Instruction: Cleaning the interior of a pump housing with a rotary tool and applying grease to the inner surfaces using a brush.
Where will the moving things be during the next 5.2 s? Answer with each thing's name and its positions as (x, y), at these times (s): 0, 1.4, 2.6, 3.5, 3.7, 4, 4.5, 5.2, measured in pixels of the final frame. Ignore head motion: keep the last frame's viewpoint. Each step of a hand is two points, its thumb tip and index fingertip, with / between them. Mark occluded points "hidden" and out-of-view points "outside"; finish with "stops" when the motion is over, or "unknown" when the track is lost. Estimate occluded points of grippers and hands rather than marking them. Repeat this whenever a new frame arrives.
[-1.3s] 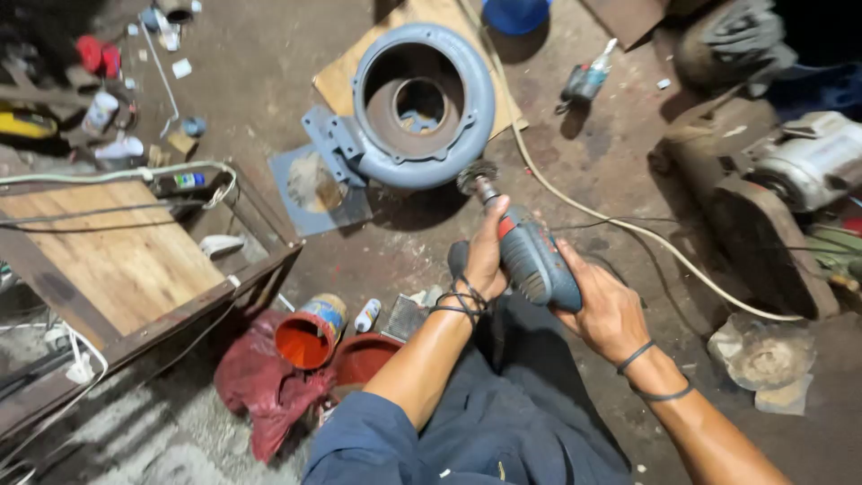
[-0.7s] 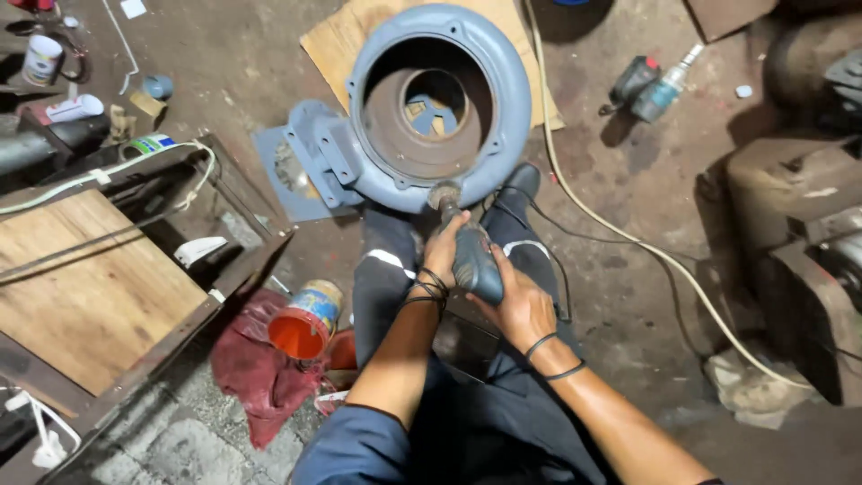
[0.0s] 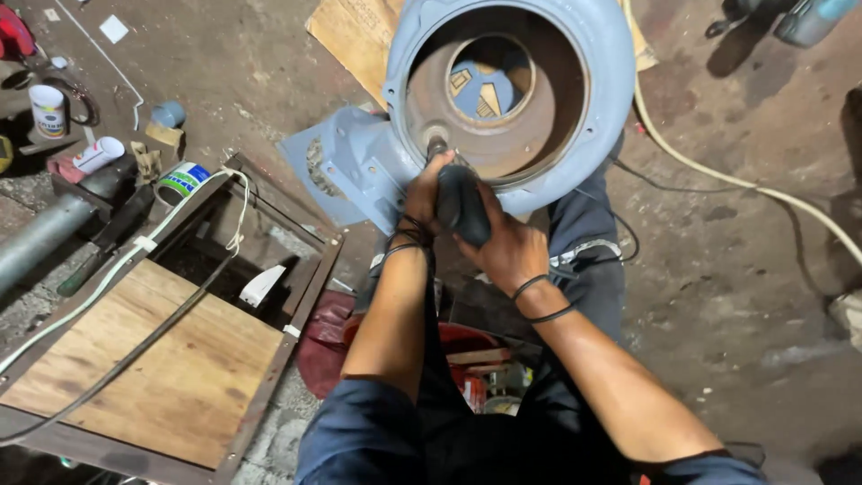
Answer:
blue-gray corded drill with wire wheel: (457, 197) (440, 158) (496, 191) (506, 147) (509, 148) (508, 147) (509, 145) (520, 151)
left hand: (463, 142)/(452, 167) (431, 116)/(430, 135) (506, 150)/(487, 168) (528, 104)/(517, 140) (527, 105)/(523, 137) (524, 109)/(519, 141) (525, 104)/(521, 136) (533, 107)/(531, 141)
right hand: (461, 241)/(483, 184) (438, 205)/(475, 142) (479, 238)/(536, 184) (463, 197)/(524, 140) (464, 196)/(524, 142) (465, 194)/(523, 140) (466, 190)/(523, 138) (486, 188)/(534, 143)

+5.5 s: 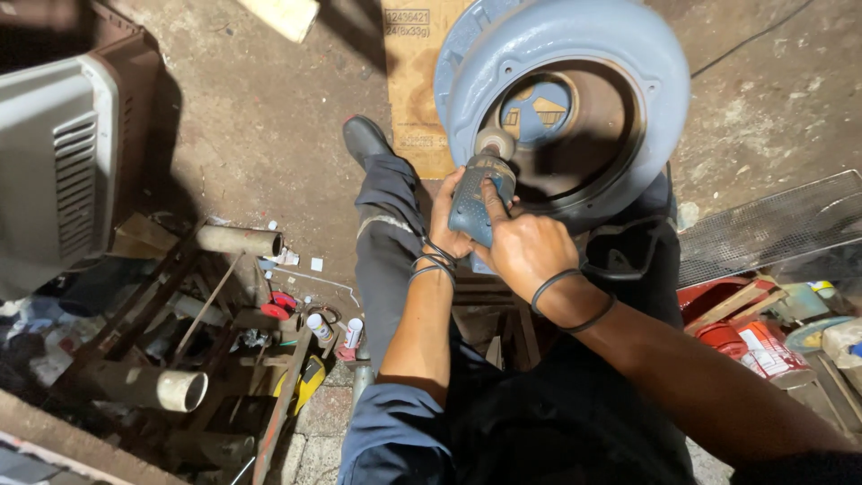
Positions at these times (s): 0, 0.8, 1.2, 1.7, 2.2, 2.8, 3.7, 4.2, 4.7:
blue-gray corded drill with wire wheel: (482, 193) (480, 202) (478, 201) (505, 234) (489, 208) (490, 206) (488, 201) (486, 198) (484, 191)
left hand: (463, 156)/(486, 175) (448, 172)/(507, 166) (452, 175)/(500, 169) (483, 196)/(527, 198) (463, 172)/(517, 173) (465, 178)/(520, 179) (463, 179)/(516, 177) (463, 182)/(508, 179) (438, 216)/(488, 171)
right hand: (478, 246)/(491, 180) (474, 261)/(484, 188) (477, 257)/(483, 189) (493, 297)/(522, 226) (478, 271)/(498, 197) (478, 270)/(499, 196) (481, 265)/(501, 201) (479, 261)/(498, 207) (481, 249)/(496, 197)

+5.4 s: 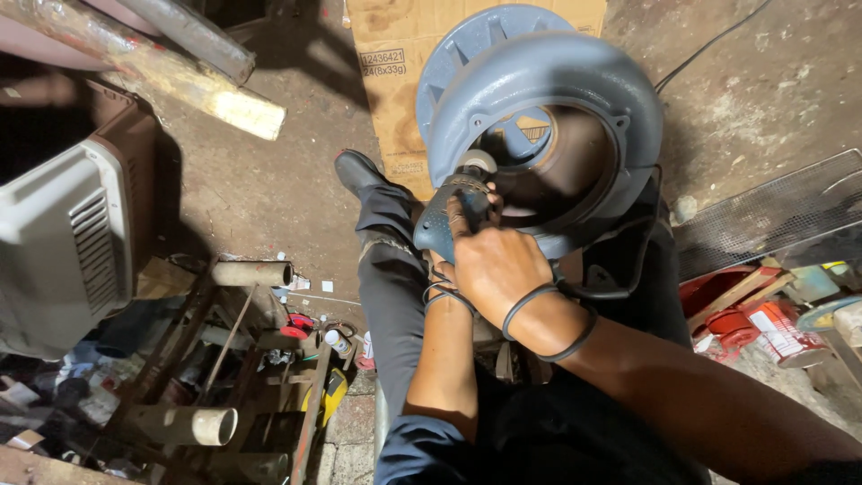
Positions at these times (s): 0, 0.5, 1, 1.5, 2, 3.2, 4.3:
blue-gray corded drill with wire wheel: (453, 212) (452, 205) (447, 202) (452, 197) (507, 251) (466, 229) (473, 215)
left hand: (431, 216)/(473, 200) (427, 247)/(462, 237) (436, 260)/(465, 254) (482, 245)/(507, 242) (496, 243)/(516, 242) (450, 180)/(486, 187) (452, 169)/(484, 181)
right hand: (447, 269)/(458, 220) (443, 261)/(458, 204) (449, 249)/(455, 228) (446, 251)/(465, 203) (503, 299)/(531, 239) (430, 286)/(451, 218) (458, 273)/(480, 213)

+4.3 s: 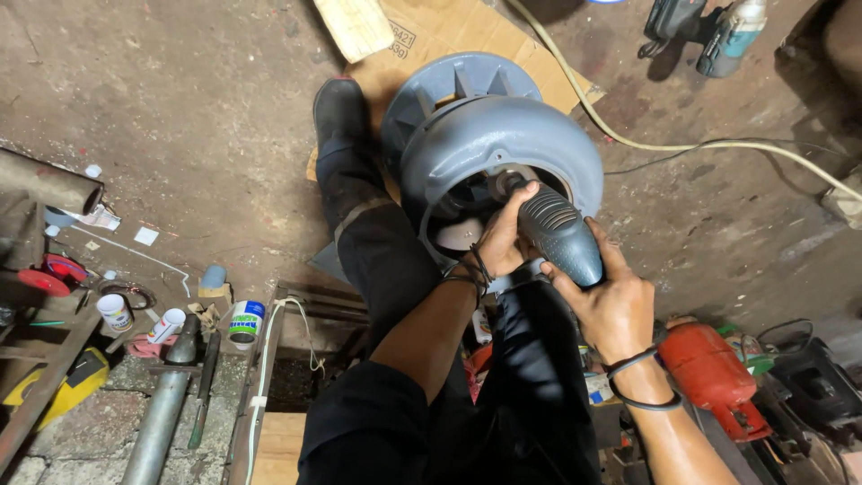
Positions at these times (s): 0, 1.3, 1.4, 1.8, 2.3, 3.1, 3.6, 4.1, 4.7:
blue-gray corded drill with wire wheel: (554, 226) (569, 224) (568, 225) (574, 241) (658, 355) (692, 406) (586, 155) (504, 53) (516, 52)
left hand: (538, 178)/(543, 200) (554, 174)/(559, 196) (554, 173)/(557, 195) (565, 188)/(555, 216) (666, 344)/(629, 314) (642, 405)/(627, 336) (540, 170)/(544, 135) (492, 107)/(498, 54) (500, 104)/(504, 58)
right hand: (545, 273)/(586, 227) (557, 267)/(602, 227) (558, 264)/(603, 228) (573, 282)/(608, 243) (672, 410)/(696, 347) (736, 454)/(729, 413) (629, 178)/(622, 134) (557, 37)/outside (568, 41)/outside

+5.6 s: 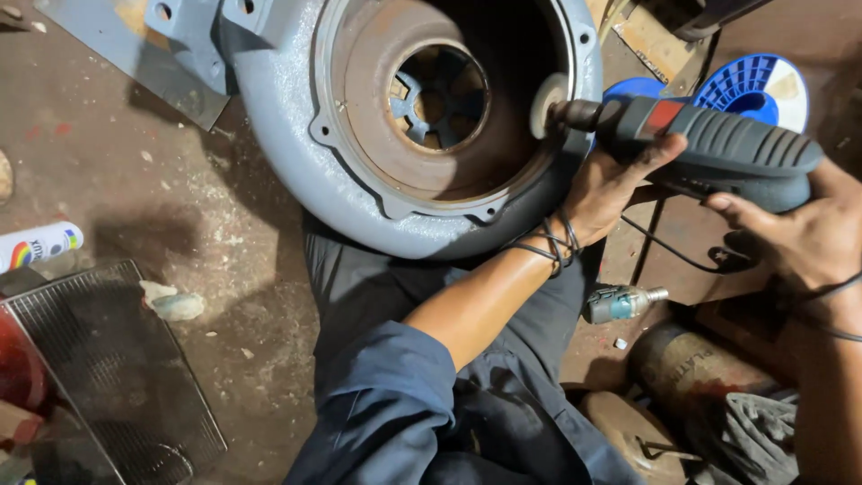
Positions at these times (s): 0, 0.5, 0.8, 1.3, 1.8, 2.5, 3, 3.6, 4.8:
blue-gray corded drill with wire wheel: (698, 145) (697, 140) (696, 145) (696, 154) (697, 154) (700, 160) (689, 169) (667, 169) (587, 205)
left hand: (672, 152)/(678, 143) (667, 144)/(673, 133) (666, 148)/(671, 149) (670, 154)/(671, 149) (673, 151)/(677, 143) (674, 153)/(679, 145) (671, 162)/(673, 161) (656, 161)/(655, 161) (619, 166)/(556, 172)
right hand: (718, 214)/(760, 160) (713, 201)/(757, 152) (708, 207)/(755, 153) (705, 216)/(756, 172) (702, 214)/(758, 168) (697, 219)/(752, 186) (682, 227)/(735, 200) (660, 227)/(714, 200) (578, 231)/(580, 252)

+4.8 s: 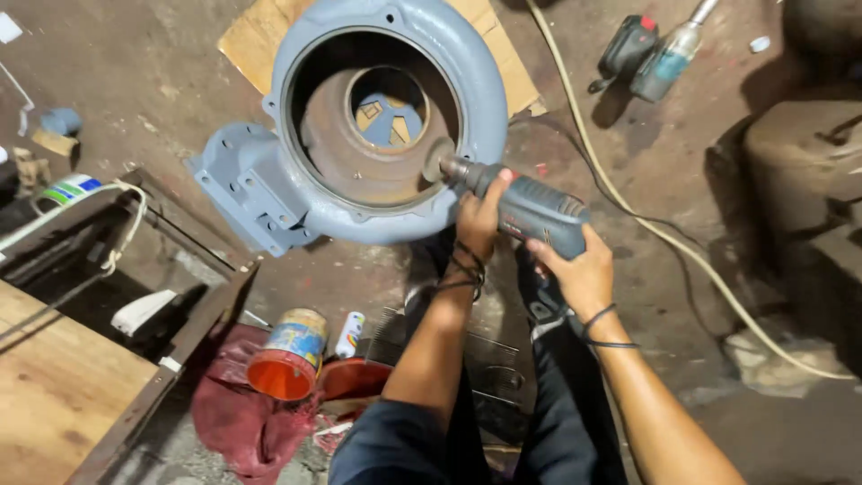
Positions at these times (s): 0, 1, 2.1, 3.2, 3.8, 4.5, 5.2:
blue-gray corded drill with wire wheel: (529, 209) (534, 196) (528, 205) (535, 235) (511, 230) (501, 234) (470, 261)
left hand: (517, 172)/(501, 188) (528, 161)/(504, 193) (535, 170)/(505, 201) (545, 201)/(531, 203) (511, 198)/(490, 203) (511, 205)/(483, 212) (474, 229)/(461, 225)
right hand: (524, 248)/(555, 244) (532, 223)/(552, 232) (524, 235)/(540, 243) (509, 261)/(528, 274) (488, 252)/(507, 269) (491, 254)/(499, 274) (442, 293)/(467, 300)

